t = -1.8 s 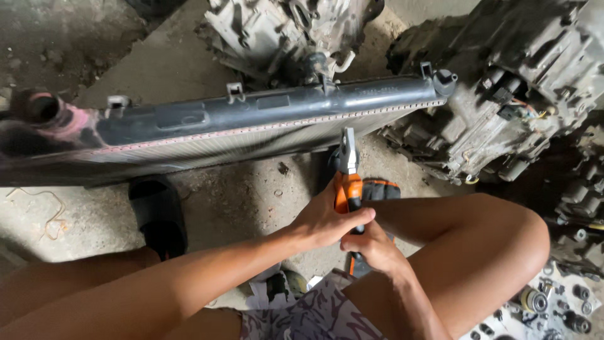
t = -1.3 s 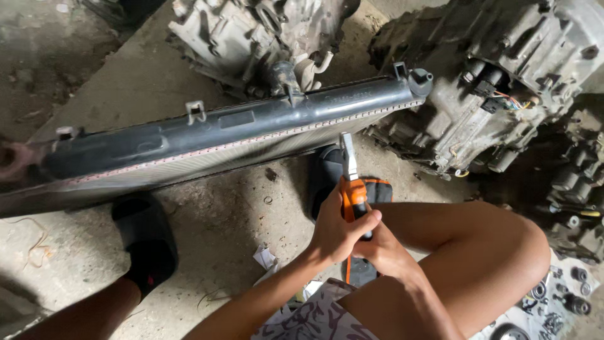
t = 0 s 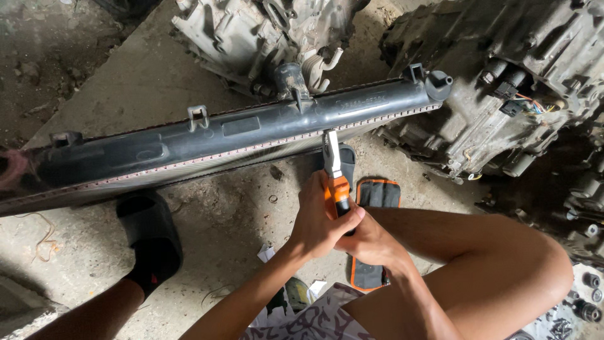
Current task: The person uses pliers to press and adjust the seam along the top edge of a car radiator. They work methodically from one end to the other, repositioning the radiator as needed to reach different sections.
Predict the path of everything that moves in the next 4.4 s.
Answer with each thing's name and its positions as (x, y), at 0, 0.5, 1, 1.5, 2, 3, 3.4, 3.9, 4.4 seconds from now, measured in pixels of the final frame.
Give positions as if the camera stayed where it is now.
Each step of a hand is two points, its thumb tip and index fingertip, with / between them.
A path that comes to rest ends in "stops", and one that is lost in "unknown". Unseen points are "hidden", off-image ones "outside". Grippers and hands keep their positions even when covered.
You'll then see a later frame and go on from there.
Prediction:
orange-handled pliers: (338, 187) (338, 187) (339, 189) (338, 193) (358, 194) (402, 172) (398, 170) (404, 174) (408, 177)
left hand: (361, 213)/(339, 192) (360, 208)/(340, 194) (363, 214)/(355, 197) (366, 221)/(355, 203) (387, 221)/(371, 194) (434, 195)/(416, 176) (427, 191)/(412, 167) (432, 193)/(414, 176) (439, 202)/(415, 190)
right hand: (330, 242)/(329, 198) (329, 239)/(327, 203) (338, 248)/(333, 204) (338, 255)/(341, 197) (348, 247)/(347, 200) (386, 224)/(387, 187) (382, 221)/(387, 179) (389, 228)/(383, 195) (406, 237)/(396, 221)

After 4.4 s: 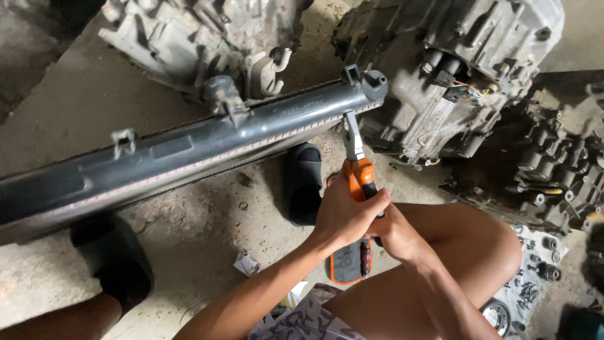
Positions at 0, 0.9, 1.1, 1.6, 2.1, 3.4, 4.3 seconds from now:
left hand: (387, 193)/(367, 184) (376, 200)/(357, 180) (376, 198)/(357, 178) (379, 191)/(359, 169) (384, 189)/(367, 173) (384, 200)/(363, 177) (389, 191)/(367, 167)
right hand: (367, 229)/(358, 214) (346, 228)/(339, 206) (348, 228)/(340, 206) (351, 221)/(341, 201) (358, 217)/(346, 197) (362, 221)/(352, 204) (365, 215)/(353, 192)

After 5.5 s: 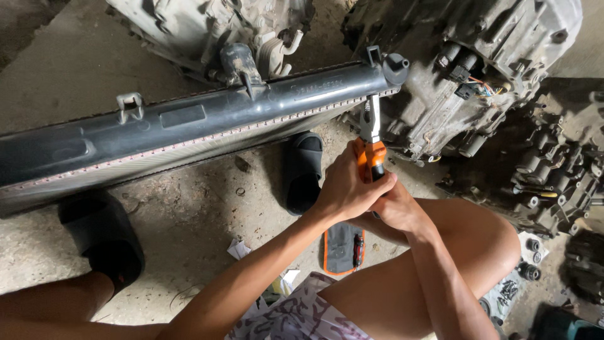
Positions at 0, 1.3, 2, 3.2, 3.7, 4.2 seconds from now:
orange-handled pliers: (374, 153) (359, 164) (322, 188) (308, 178) (314, 175) (317, 175)
left hand: (396, 177)/(374, 150) (372, 196)/(360, 184) (344, 225)/(328, 196) (333, 207)/(315, 180) (338, 204)/(327, 186) (338, 201)/(333, 196)
right hand: (364, 201)/(355, 180) (344, 208)/(339, 195) (316, 241)/(308, 227) (305, 235)/(301, 195) (315, 233)/(314, 201) (322, 239)/(318, 193)

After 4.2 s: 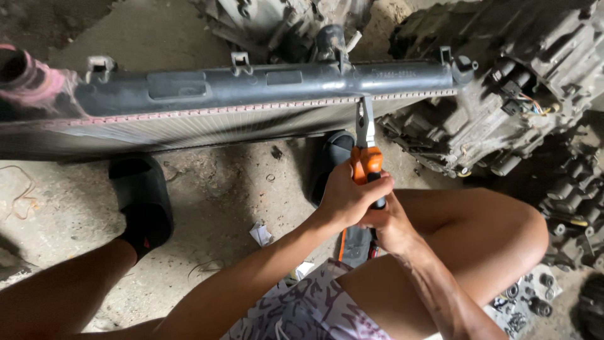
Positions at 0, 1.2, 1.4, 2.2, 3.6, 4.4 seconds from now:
orange-handled pliers: (368, 159) (325, 178) (317, 195) (273, 183) (280, 171) (285, 173)
left hand: (390, 182)/(384, 179) (339, 194)/(337, 184) (327, 212)/(325, 200) (291, 200)/(282, 183) (298, 180)/(287, 166) (299, 209)/(292, 171)
right hand: (361, 221)/(360, 179) (344, 251)/(343, 229) (334, 267)/(333, 235) (274, 248)/(281, 223) (281, 236)/(279, 216) (284, 254)/(282, 223)

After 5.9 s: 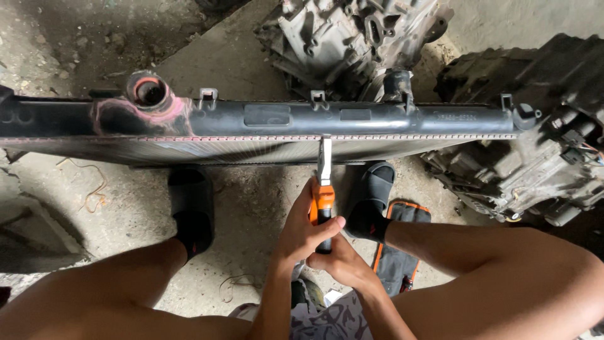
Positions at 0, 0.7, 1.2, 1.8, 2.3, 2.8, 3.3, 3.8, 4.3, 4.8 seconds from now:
left hand: (342, 221)/(331, 196) (344, 218)/(339, 198) (346, 222)/(339, 198) (335, 211)/(328, 196) (330, 205)/(323, 191) (331, 203)/(324, 192) (329, 229)/(331, 197) (334, 226)/(333, 192) (332, 223)/(328, 200) (325, 229)/(317, 183)
right hand: (312, 260)/(313, 230) (315, 264)/(318, 228) (316, 271)/(315, 241) (304, 261)/(308, 226) (304, 260)/(305, 230) (303, 261)/(306, 233) (303, 263)/(309, 237) (314, 270)/(313, 254) (311, 263)/(313, 252) (308, 255)/(304, 249)

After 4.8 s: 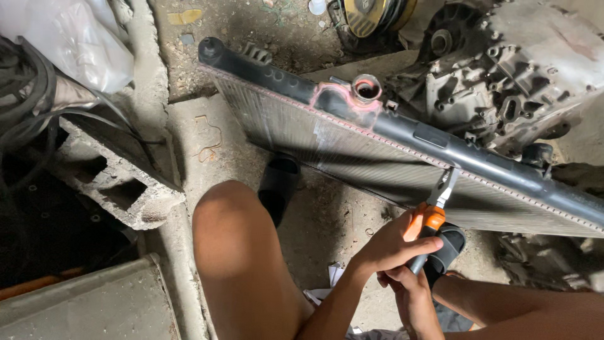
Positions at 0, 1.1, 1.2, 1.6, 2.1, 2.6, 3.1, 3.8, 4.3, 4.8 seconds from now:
orange-handled pliers: (431, 218) (418, 219) (420, 223) (419, 268) (399, 210) (374, 185) (373, 185) (358, 173) (356, 178) (356, 183)
left hand: (439, 244)/(433, 208) (426, 244)/(422, 206) (428, 249)/(422, 215) (438, 286)/(429, 252) (396, 154)/(435, 96) (357, 127)/(381, 85) (360, 121)/(384, 82) (363, 105)/(324, 91) stops
right hand: (394, 267)/(389, 262) (375, 263)/(377, 249) (376, 272)/(377, 258) (369, 280)/(374, 261) (380, 213)/(387, 209) (361, 180)/(371, 174) (362, 176)/(373, 169) (347, 164)/(357, 162) stops

